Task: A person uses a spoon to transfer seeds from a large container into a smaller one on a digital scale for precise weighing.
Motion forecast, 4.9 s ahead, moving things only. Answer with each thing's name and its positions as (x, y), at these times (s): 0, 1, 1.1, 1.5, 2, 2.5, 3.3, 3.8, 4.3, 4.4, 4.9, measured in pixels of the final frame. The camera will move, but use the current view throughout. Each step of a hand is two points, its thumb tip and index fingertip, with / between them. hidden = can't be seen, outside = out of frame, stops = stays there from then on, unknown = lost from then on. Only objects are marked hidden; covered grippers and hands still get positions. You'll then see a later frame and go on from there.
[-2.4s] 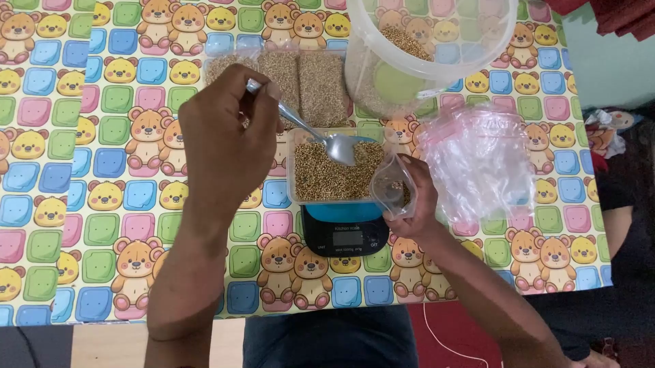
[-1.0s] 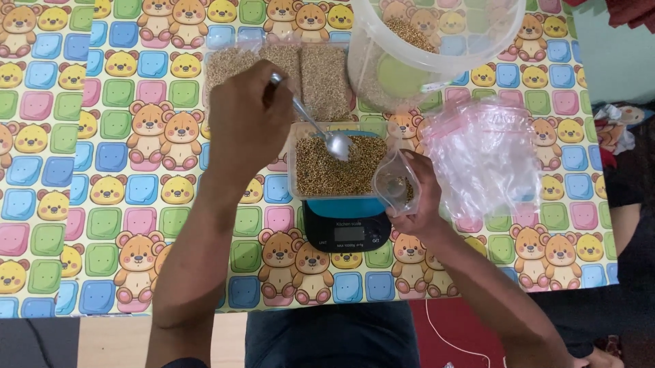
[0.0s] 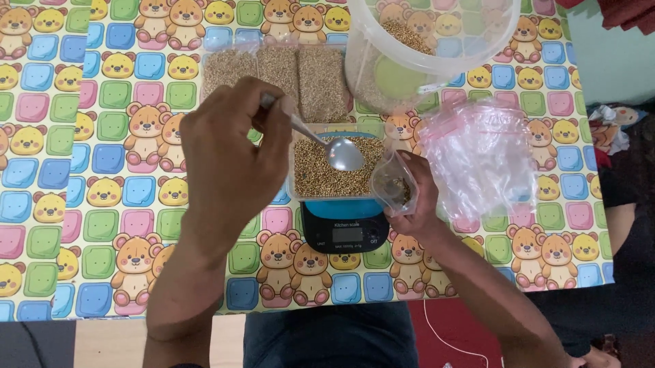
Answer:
metal spoon: (315, 136) (308, 126) (306, 123) (364, 157) (315, 135) (313, 126) (336, 140) (326, 140) (311, 123) (310, 122) (356, 148)
left hand: (290, 97)/(285, 118) (268, 81)/(278, 92) (261, 80)/(273, 93) (341, 133)/(339, 140) (293, 99)/(291, 107) (284, 90)/(290, 96) (302, 103)/(297, 121) (303, 108)/(308, 113) (276, 79)/(284, 96) (272, 75)/(276, 92) (335, 125)/(333, 134)

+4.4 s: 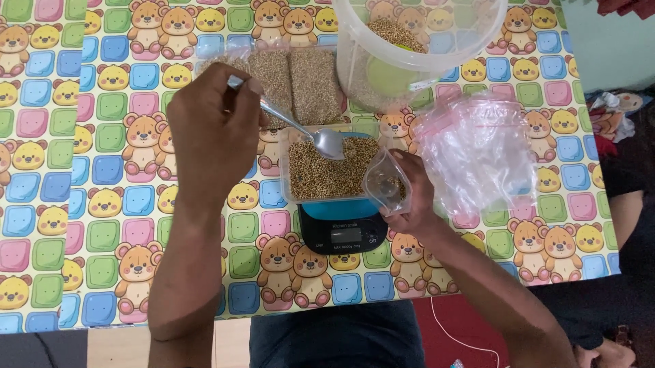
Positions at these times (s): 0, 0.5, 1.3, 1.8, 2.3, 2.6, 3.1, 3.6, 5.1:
metal spoon: (297, 125) (341, 150) (326, 144) (297, 125) (326, 142) (306, 141) (320, 143) (303, 134) (296, 129)
left hand: (256, 80)/(262, 97) (317, 128)/(317, 136) (305, 113)/(308, 120) (250, 84)/(262, 95) (285, 108)/(289, 120) (280, 101)/(278, 119) (295, 110)/(300, 118) (260, 87)/(267, 104) (259, 84)/(267, 102)

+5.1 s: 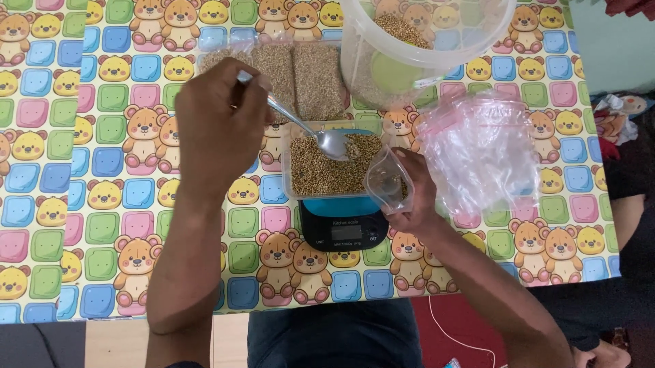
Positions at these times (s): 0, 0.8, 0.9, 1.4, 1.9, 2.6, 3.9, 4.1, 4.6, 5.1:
metal spoon: (300, 124) (311, 132) (311, 136) (340, 147) (306, 123) (318, 133) (308, 128) (341, 153) (318, 133) (335, 133)
left hand: (263, 77)/(270, 96) (278, 92)/(277, 116) (288, 96)/(288, 114) (316, 114)/(322, 123) (267, 77)/(272, 95) (278, 95)/(279, 112) (263, 82)/(271, 101) (317, 125)/(321, 131) (290, 95)/(294, 108) (308, 103)/(314, 110)

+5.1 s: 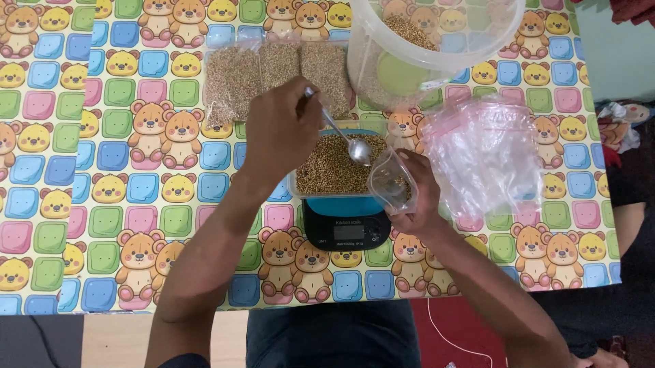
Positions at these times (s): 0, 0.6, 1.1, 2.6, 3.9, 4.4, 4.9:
metal spoon: (341, 132) (326, 133) (316, 126) (352, 151) (316, 121) (352, 153) (321, 130)
left hand: (315, 102)/(321, 108) (293, 85)/(295, 101) (274, 79)/(276, 101) (334, 124)/(331, 132) (281, 71)/(285, 92) (333, 127)/(336, 137) (294, 96)/(298, 104)

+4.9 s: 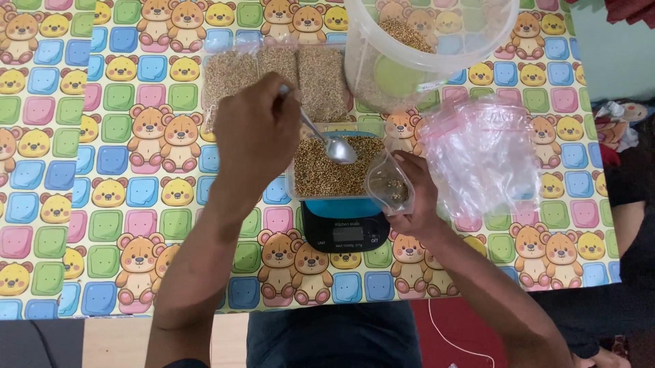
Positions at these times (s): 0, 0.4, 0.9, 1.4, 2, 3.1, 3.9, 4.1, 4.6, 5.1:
metal spoon: (318, 133) (331, 131) (310, 127) (336, 146) (330, 133) (353, 158) (335, 130) (330, 125) (312, 131) (327, 141)
left hand: (291, 99)/(295, 107) (308, 101)/(308, 107) (268, 77)/(276, 96) (303, 113)/(309, 129) (309, 104)/(312, 108) (335, 135)/(335, 138) (309, 101)/(315, 110) (304, 92)/(310, 101) (270, 82)/(283, 102) (298, 109)/(304, 122)

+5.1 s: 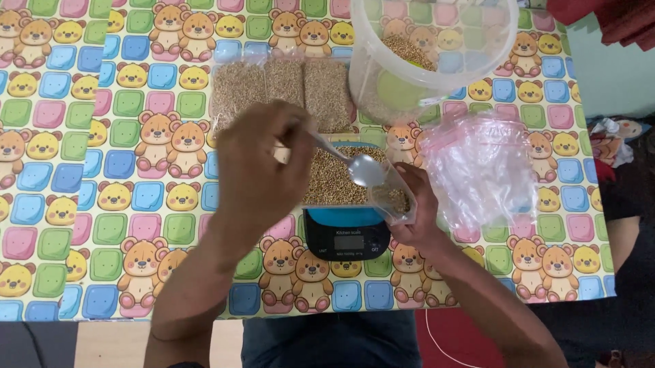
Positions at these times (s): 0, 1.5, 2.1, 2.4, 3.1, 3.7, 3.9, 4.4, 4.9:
metal spoon: (336, 153) (333, 146) (320, 144) (338, 154) (316, 130) (341, 150) (323, 140) (339, 140) (328, 138)
left hand: (309, 123)/(314, 134) (295, 104)/(297, 117) (296, 112)/(300, 120) (315, 119)/(321, 126) (277, 86)/(287, 102) (305, 122)/(315, 130) (291, 101)/(291, 116) (317, 111)/(324, 121) (286, 92)/(295, 110)

